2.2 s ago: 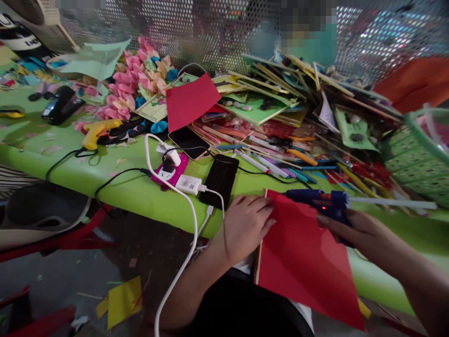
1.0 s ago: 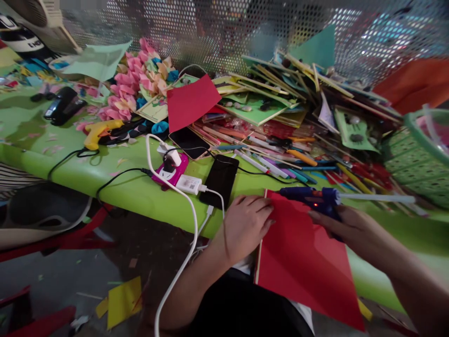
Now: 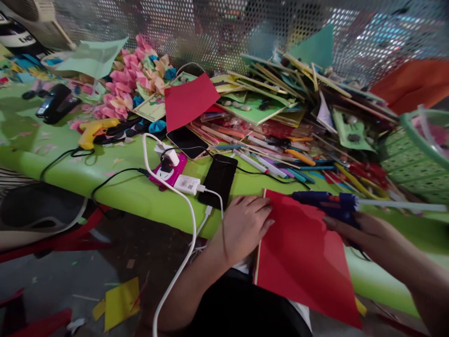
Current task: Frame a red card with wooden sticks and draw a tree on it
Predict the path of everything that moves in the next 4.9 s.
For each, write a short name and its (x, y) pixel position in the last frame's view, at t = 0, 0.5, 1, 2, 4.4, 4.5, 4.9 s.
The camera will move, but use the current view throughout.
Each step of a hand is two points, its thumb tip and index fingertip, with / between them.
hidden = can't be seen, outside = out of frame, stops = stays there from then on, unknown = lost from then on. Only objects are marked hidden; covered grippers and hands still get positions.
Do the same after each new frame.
dark blue glue gun: (335, 205) hidden hidden (332, 205) (355, 210) stops

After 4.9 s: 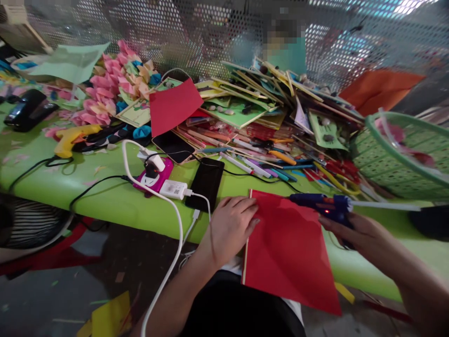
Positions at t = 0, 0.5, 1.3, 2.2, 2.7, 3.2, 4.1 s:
dark blue glue gun: (330, 206) (333, 207) (335, 207) (339, 207) (336, 207) (333, 207) (345, 210)
right hand: (315, 217)/(339, 235) (318, 218)/(339, 236) (321, 218)/(345, 238) (326, 219)/(345, 237) (322, 218)/(344, 236) (320, 218)/(341, 237) (330, 220)/(350, 239)

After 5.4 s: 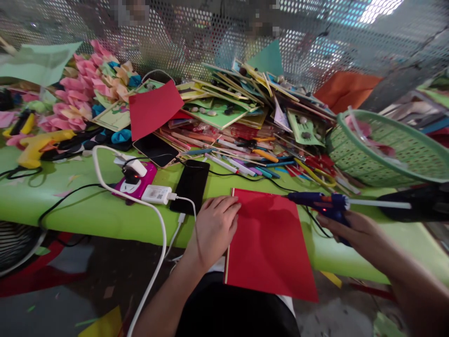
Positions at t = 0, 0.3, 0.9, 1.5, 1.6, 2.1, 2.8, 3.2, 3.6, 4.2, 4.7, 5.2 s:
dark blue glue gun: (328, 204) (319, 203) (322, 203) (327, 205) (330, 205) (331, 205) (337, 206) (332, 206) (338, 206) (339, 206) (329, 205) (328, 205)
right hand: (316, 216)/(331, 232) (306, 214)/(323, 230) (309, 214)/(328, 231) (314, 215)/(333, 232) (317, 216)/(335, 234) (318, 217)/(332, 233) (324, 218)/(338, 235) (318, 216)/(334, 234) (324, 216)/(341, 234) (325, 217)/(341, 233) (317, 216)/(332, 232) (315, 216)/(329, 231)

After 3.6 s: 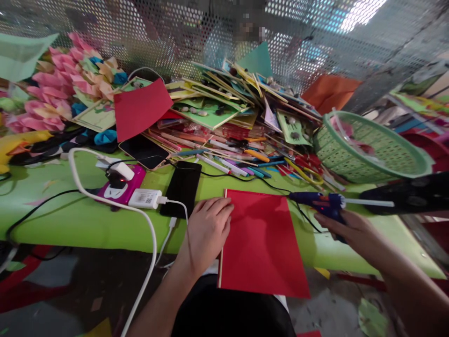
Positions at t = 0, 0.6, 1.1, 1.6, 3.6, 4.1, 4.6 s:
dark blue glue gun: (326, 203) (327, 203) (317, 203) (317, 203) (363, 211) stops
right hand: (313, 214)/(329, 230) (314, 214)/(329, 229) (306, 214)/(321, 229) (304, 214)/(318, 228) unknown

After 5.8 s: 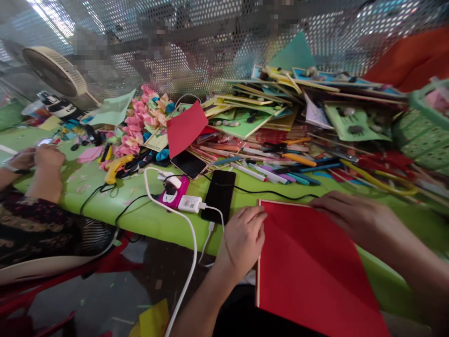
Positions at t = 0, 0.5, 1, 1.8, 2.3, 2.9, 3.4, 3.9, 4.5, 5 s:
thin wooden stick: (289, 204) (292, 204) (293, 205) (306, 205) (303, 204) (301, 205) (301, 205) (297, 205) (296, 206) (302, 205)
left hand: (259, 222)/(271, 216) (257, 224)/(274, 206) (256, 223)/(274, 205) (255, 221)/(274, 204) (254, 220)/(271, 204) (254, 221)/(272, 203) (253, 222)/(271, 204) (256, 214)/(271, 199) (263, 218)/(266, 200) (266, 217)/(267, 197)
right hand: (323, 208)/(310, 206) (320, 206)/(307, 205) (319, 206)/(307, 207) (366, 229)/(347, 220) (346, 232)/(333, 212) (343, 235)/(331, 212) (345, 236)/(332, 212) (346, 238)/(336, 213) (339, 239)/(327, 213) (345, 236)/(337, 207)

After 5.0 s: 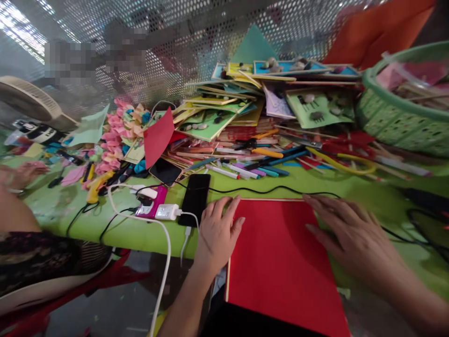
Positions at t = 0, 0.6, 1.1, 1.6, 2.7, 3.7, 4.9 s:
red card with stick edging: (279, 260) (279, 260) (279, 260) (279, 260) (279, 260) (281, 258) (290, 253)
thin wooden stick: (271, 199) (269, 200) (270, 200) (272, 198) (269, 201) (275, 201) (233, 223)
left hand: (239, 216)/(239, 196) (239, 215)/(239, 198) (241, 217)/(241, 199) (239, 216)/(240, 199) (241, 216)/(239, 200) (240, 215)/(239, 199) (233, 250)/(238, 237)
right hand: (311, 223)/(303, 197) (307, 225)/(299, 201) (305, 228)/(296, 201) (306, 224)/(301, 200) (307, 227)/(300, 201) (306, 248)/(293, 220) (333, 212)/(302, 196)

